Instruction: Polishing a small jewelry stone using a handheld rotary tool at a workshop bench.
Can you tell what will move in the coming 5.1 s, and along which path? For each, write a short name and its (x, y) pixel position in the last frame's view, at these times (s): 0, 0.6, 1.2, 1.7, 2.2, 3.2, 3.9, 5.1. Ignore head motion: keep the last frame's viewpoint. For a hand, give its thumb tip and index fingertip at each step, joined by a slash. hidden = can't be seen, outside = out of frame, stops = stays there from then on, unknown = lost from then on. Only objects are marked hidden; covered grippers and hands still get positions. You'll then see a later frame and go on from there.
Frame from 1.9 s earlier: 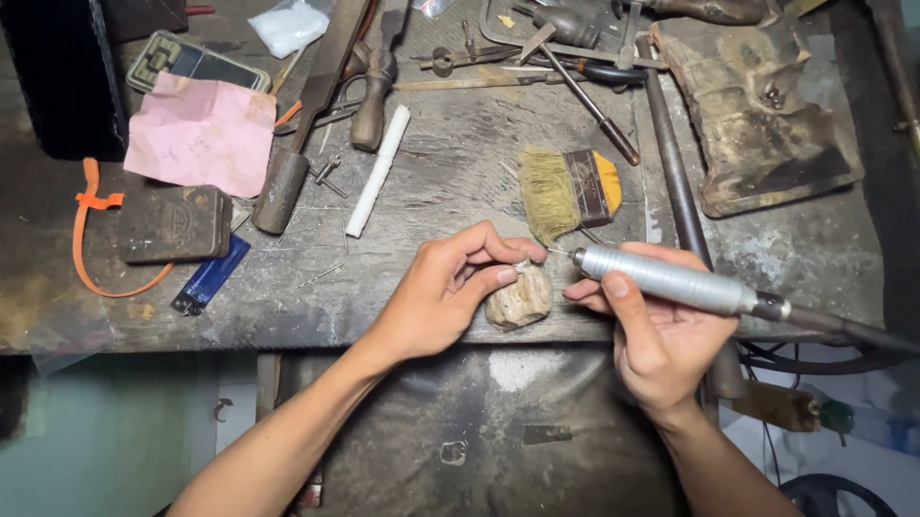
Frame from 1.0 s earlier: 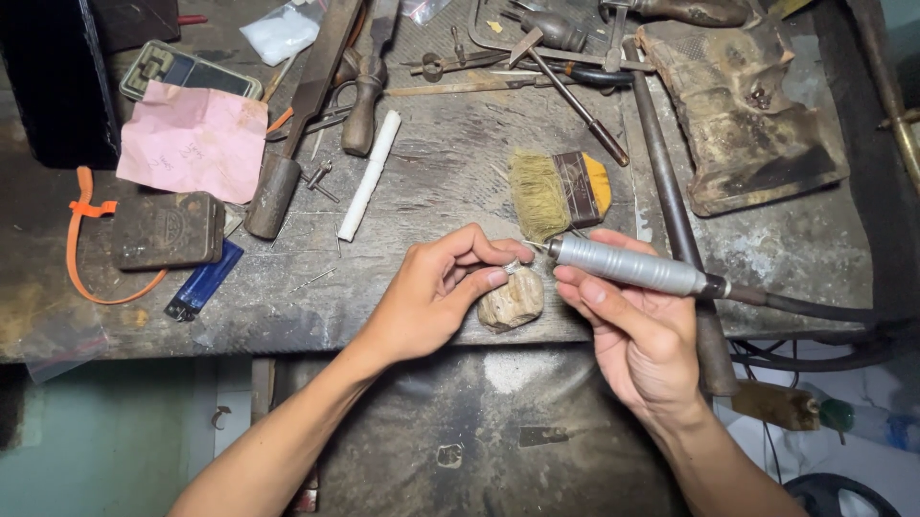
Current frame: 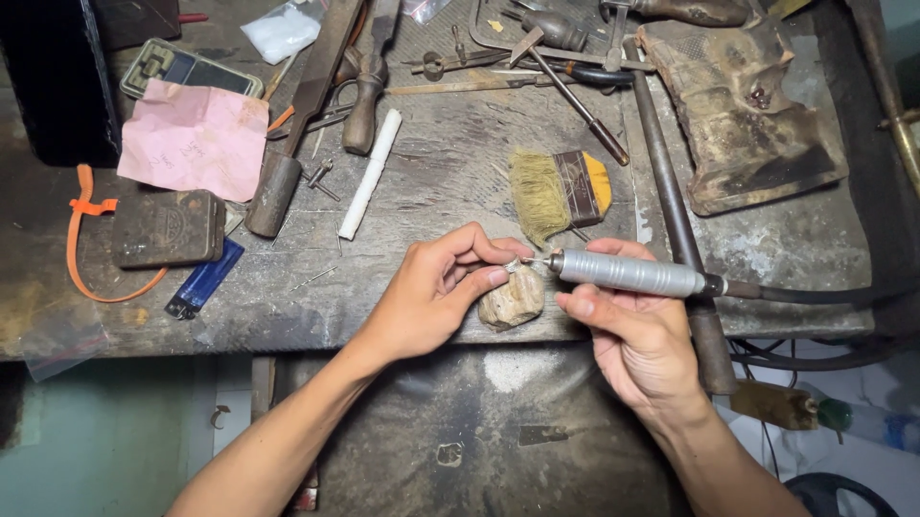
silver rotary tool handpiece: (632, 274) (631, 264) (632, 268) (631, 264) (628, 270) (658, 261) (663, 266) (643, 284)
silver ring with blue stone: (513, 266) (512, 266) (509, 265) (482, 251) (481, 253) (481, 253) (524, 268) (528, 265)
white stick: (369, 174) (369, 174) (369, 174) (369, 174) (422, 188) (450, 198) stops
left hand: (503, 273)/(509, 273) (503, 274)/(511, 273) (498, 274)/(501, 273) (479, 254)/(487, 235) (408, 219)/(405, 201) (436, 224)/(436, 208) (514, 270)/(531, 257) (517, 266)/(511, 273)
right hand: (576, 304)/(593, 251) (582, 290)/(594, 234) (575, 296)/(597, 238) (580, 291)/(593, 231) (594, 271)/(590, 242) (643, 256)/(627, 238) (639, 264)/(634, 241) (597, 282)/(619, 259)

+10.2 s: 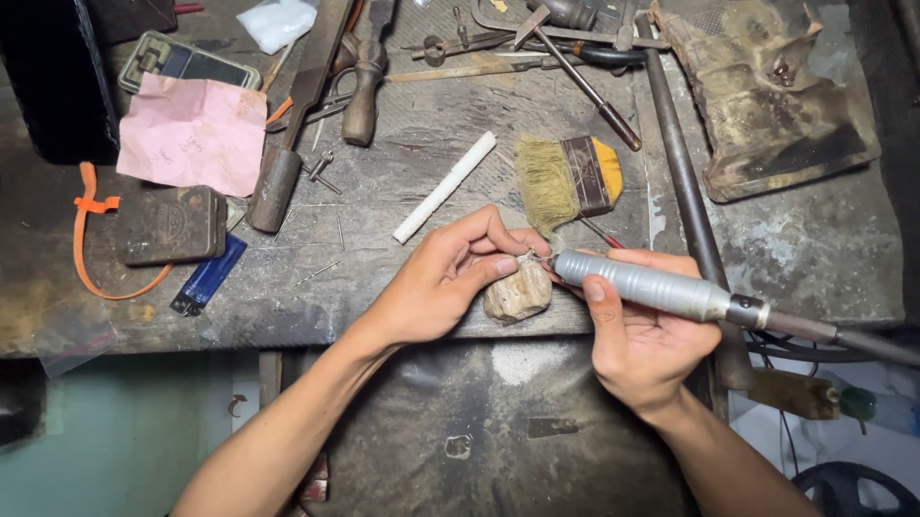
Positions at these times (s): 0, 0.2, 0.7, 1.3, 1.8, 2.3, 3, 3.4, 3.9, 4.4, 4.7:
silver rotary tool handpiece: (647, 286) (646, 285) (638, 288) (624, 291) (630, 292) (630, 289) (631, 294) stops
right hand: (596, 278)/(621, 257) (594, 279)/(622, 256) (588, 279)/(618, 259) (583, 281)/(616, 263) (577, 279)/(610, 261) (575, 277)/(605, 257) (571, 277)/(603, 259) (569, 275)/(601, 258) stops

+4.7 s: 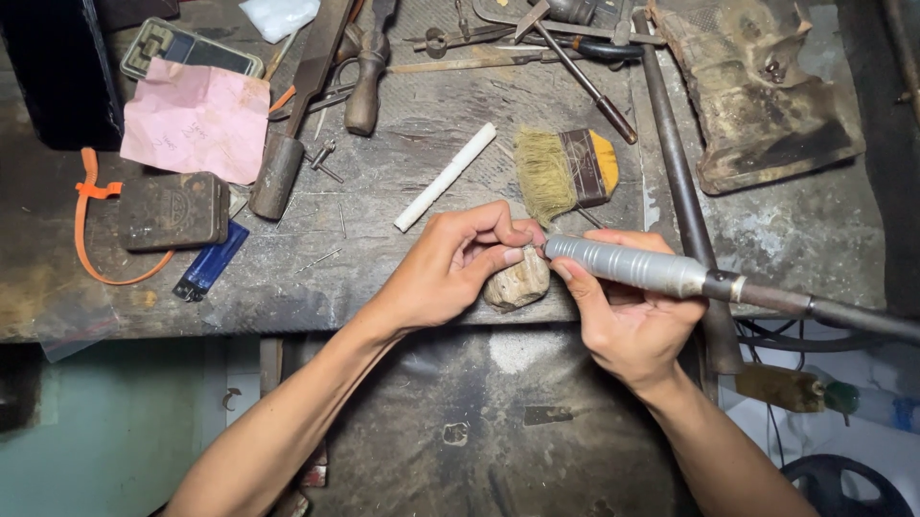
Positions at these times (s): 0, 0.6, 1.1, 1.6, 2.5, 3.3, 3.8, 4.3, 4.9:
silver rotary tool handpiece: (631, 266) (634, 263) (665, 273) (670, 241) (629, 143) stops
silver ring with blue stone: (526, 248) (523, 245) (525, 243) (521, 232) (507, 255) (509, 272) (510, 283) (449, 211) (467, 223)
wide brush with yellow handle: (566, 171) (566, 171) (566, 171) (566, 171) (566, 171) (573, 261) (599, 302) (540, 212) (590, 340)
left hand: (518, 248)/(502, 257) (516, 242)/(501, 254) (515, 249)/(521, 249) (513, 239)/(520, 226) (514, 260)/(517, 227) (513, 264)/(504, 215) (510, 286)/(506, 240) (452, 220)/(451, 202) (469, 231)/(470, 214)
right hand: (561, 261)/(594, 246) (568, 258)/(601, 237) (596, 259)/(635, 241) (620, 233)/(645, 209) (596, 209)/(623, 161) (568, 281)/(619, 232) (598, 325)/(643, 287) (576, 229)/(538, 223) (648, 373)/(598, 369)

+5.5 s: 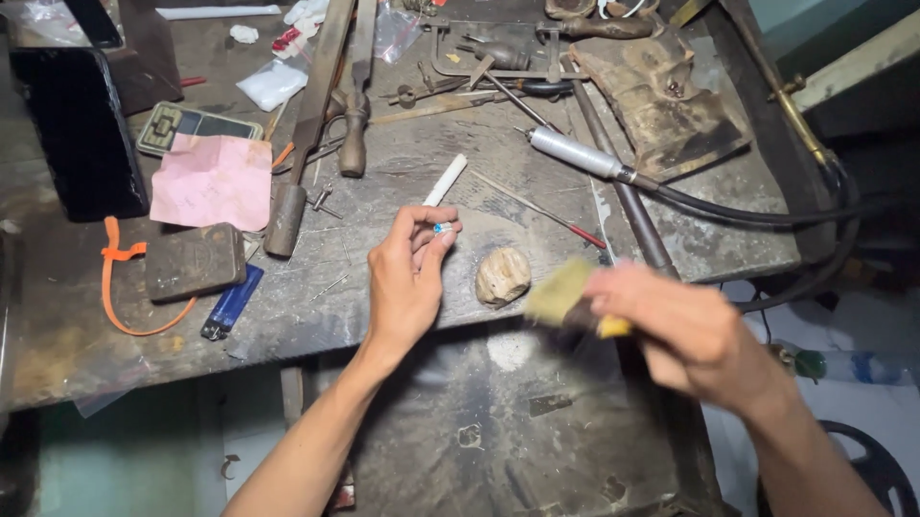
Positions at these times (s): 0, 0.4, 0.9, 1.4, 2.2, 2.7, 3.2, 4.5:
silver ring with blue stone: (443, 227) (413, 211) (394, 203) (384, 198) (410, 207) (449, 231) (470, 314) (476, 295)
wide brush with yellow handle: (579, 299) (515, 210) (446, 233) (427, 235) (454, 335) (571, 302) (573, 371) (492, 136)
left hand: (448, 232)/(448, 220) (418, 217)/(416, 200) (397, 208)/(380, 182) (390, 204)/(368, 182) (410, 215)/(392, 187) (450, 233)/(451, 222) (475, 324)/(471, 309) (477, 299)/(475, 292)
right hand: (623, 330)/(592, 305) (528, 234)/(518, 181) (473, 273)/(426, 232) (475, 268)/(424, 229) (486, 359)/(460, 344) (614, 339)/(568, 315) (595, 397)/(611, 367) (553, 147)/(574, 90)

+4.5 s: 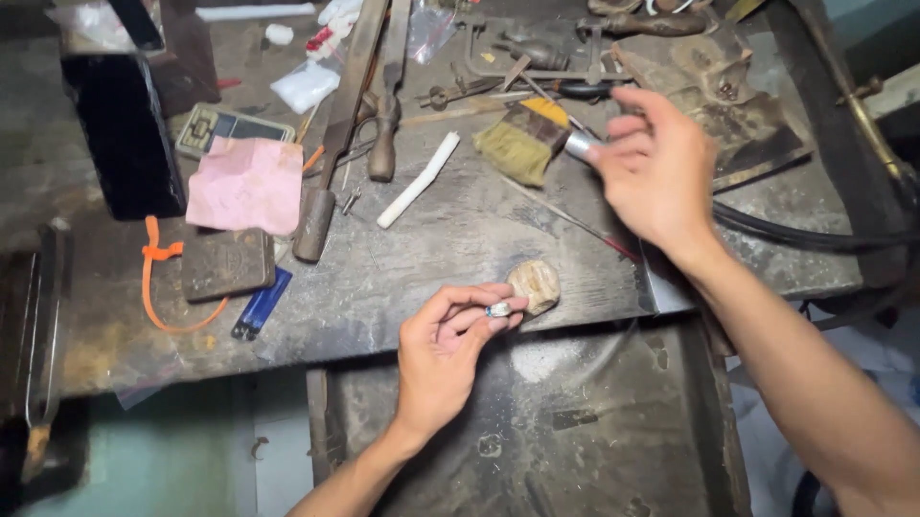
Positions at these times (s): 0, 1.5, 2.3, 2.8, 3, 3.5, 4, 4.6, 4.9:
silver rotary tool handpiece: (604, 155) (648, 343) (619, 238) (655, 235) (665, 237) (644, 239) (653, 242) (658, 242) (658, 235)
silver ring with blue stone: (499, 309) (484, 275) (484, 275) (484, 275) (494, 269) (532, 256) stops
white stick: (420, 182) (450, 187) (514, 214) (432, 195) stops
left hand: (500, 316)/(498, 309) (445, 224)/(449, 224) (506, 262)/(510, 263) (467, 249)/(461, 224) (499, 277)/(508, 253) (531, 259)/(540, 247) stops
right hand: (586, 156)/(612, 95) (620, 360)/(685, 293) (586, 246)/(637, 219) (631, 233)/(677, 218) (627, 237)/(687, 214) (617, 242)/(661, 223) (641, 234)/(677, 217) (647, 232)/(682, 215) (627, 240)/(680, 209)

